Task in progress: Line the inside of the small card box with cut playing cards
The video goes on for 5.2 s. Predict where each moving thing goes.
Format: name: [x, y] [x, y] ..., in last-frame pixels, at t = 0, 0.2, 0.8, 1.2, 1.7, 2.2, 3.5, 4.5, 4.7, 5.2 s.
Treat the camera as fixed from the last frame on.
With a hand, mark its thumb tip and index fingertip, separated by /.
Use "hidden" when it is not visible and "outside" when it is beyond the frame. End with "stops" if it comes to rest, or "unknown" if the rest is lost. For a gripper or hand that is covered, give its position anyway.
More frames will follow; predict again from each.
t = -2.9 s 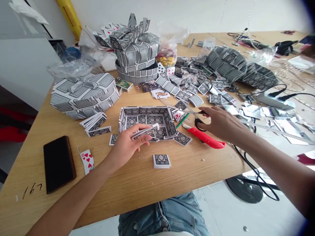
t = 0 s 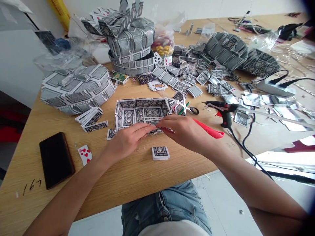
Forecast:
cut playing card strip: [155, 129] [155, 129] [148, 128] [148, 128] [149, 129] [150, 130] [149, 131] [146, 132] [148, 133] [150, 133]
left hand: [143, 134]/[156, 127] [142, 133]/[155, 126] [149, 131]/[150, 122] [149, 134]/[149, 123] [148, 131]/[145, 120] [147, 127]/[139, 115] [146, 129]/[136, 118] [134, 135]/[139, 129] [142, 138]/[144, 131] [144, 134]/[149, 133]
right hand: [164, 128]/[156, 129] [164, 127]/[156, 130] [160, 130]/[158, 133] [160, 131]/[162, 135] [157, 130]/[159, 135] [157, 129]/[161, 135] [157, 130]/[162, 135] [156, 132]/[162, 135] stops

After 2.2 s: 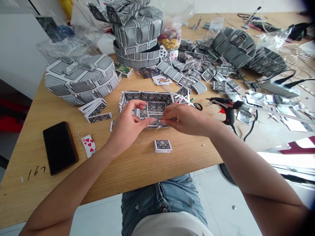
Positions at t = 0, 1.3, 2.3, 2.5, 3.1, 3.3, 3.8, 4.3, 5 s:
left hand: [153, 119]/[145, 106] [151, 120]/[142, 109] [139, 126]/[144, 120] [147, 129]/[149, 123] [148, 126]/[154, 126] [148, 125]/[152, 125] [153, 129]/[153, 128] [155, 129]/[151, 130] [157, 130]/[155, 125]
right hand: [162, 121]/[166, 128] [162, 122]/[166, 127] [161, 124]/[166, 128] [161, 123]/[166, 128] [163, 125]/[164, 128] [165, 124]/[163, 128] [164, 126]/[165, 130] [166, 127]/[163, 128] [167, 128]/[162, 127]

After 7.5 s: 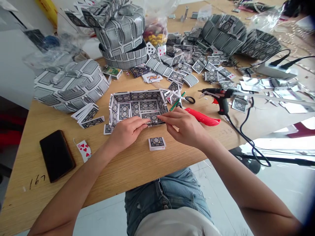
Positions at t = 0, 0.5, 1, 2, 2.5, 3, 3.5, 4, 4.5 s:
cut playing card strip: [153, 121] [150, 122] [145, 122] [148, 134] [126, 117] [124, 116] [137, 125] [163, 119] [160, 119]
left hand: [147, 126]/[151, 121] [147, 125]/[151, 119] [145, 122]/[148, 118] [149, 132]/[146, 131] [132, 115]/[129, 115] [126, 112]/[123, 113] [133, 127]/[138, 122] [158, 124]/[162, 119] [164, 117]/[163, 114]
right hand: [168, 124]/[156, 118] [160, 123]/[153, 122] [158, 123]/[152, 123] [184, 115]/[179, 110] [195, 126]/[190, 120] [197, 118]/[196, 111] [172, 118]/[165, 117] [170, 118]/[165, 118] [174, 112]/[170, 111]

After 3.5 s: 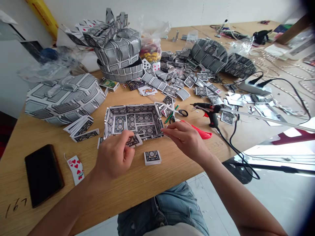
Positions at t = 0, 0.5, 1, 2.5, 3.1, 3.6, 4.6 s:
cut playing card strip: [132, 141] [159, 134] [155, 134] [162, 134] [156, 134] [155, 136] [137, 130]
left hand: [128, 144]/[134, 138] [153, 138]/[157, 133] [159, 132]/[158, 129] [152, 141]/[160, 134] [148, 137]/[151, 137] [147, 136]/[149, 142] [136, 128]/[141, 126]
right hand: [167, 133]/[160, 132] [165, 133]/[160, 133] [168, 126]/[165, 125] [170, 132]/[163, 125] [165, 133]/[159, 127] [164, 131]/[156, 127] [164, 135]/[160, 135]

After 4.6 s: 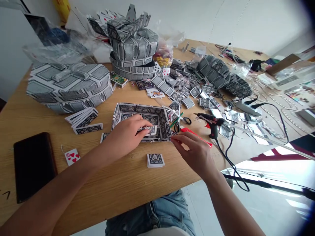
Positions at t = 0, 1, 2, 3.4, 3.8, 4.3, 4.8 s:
cut playing card strip: [149, 130] [150, 135] [156, 138] [134, 171] [133, 168] [134, 176] [144, 167]
left hand: [149, 129]/[152, 127] [149, 134]/[149, 135] [156, 139]/[149, 128] [124, 178]/[123, 180] [128, 173]/[123, 173] [126, 179]/[124, 178] [138, 171]/[138, 160]
right hand: [175, 139]/[170, 139] [169, 141]/[164, 139] [159, 148]/[161, 147] [142, 180]/[137, 181] [140, 174]/[138, 177] [145, 175]/[143, 176] [147, 173]/[143, 162]

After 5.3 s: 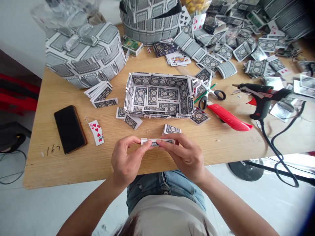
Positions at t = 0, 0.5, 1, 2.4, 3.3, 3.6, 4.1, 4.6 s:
cut playing card strip: [157, 142] [153, 146] [151, 142] [147, 140] [143, 139] [143, 139] [143, 137] [146, 137]
small stack of cut cards: [172, 130] [172, 130] [172, 130] [170, 134] [171, 132] [173, 138] [174, 133] [174, 133]
left hand: [146, 145]/[150, 141] [143, 151]/[150, 151] [148, 145]/[147, 133] [142, 142]/[142, 129] [137, 143]/[137, 133] [136, 143]/[136, 133] [135, 138]/[136, 133] [137, 136]/[137, 134]
right hand: [165, 146]/[156, 142] [171, 158]/[156, 152] [162, 152]/[153, 144] [155, 141]/[152, 145] [150, 139]/[151, 144] [151, 139]/[150, 144] [149, 139]/[152, 143] [152, 137]/[153, 142]

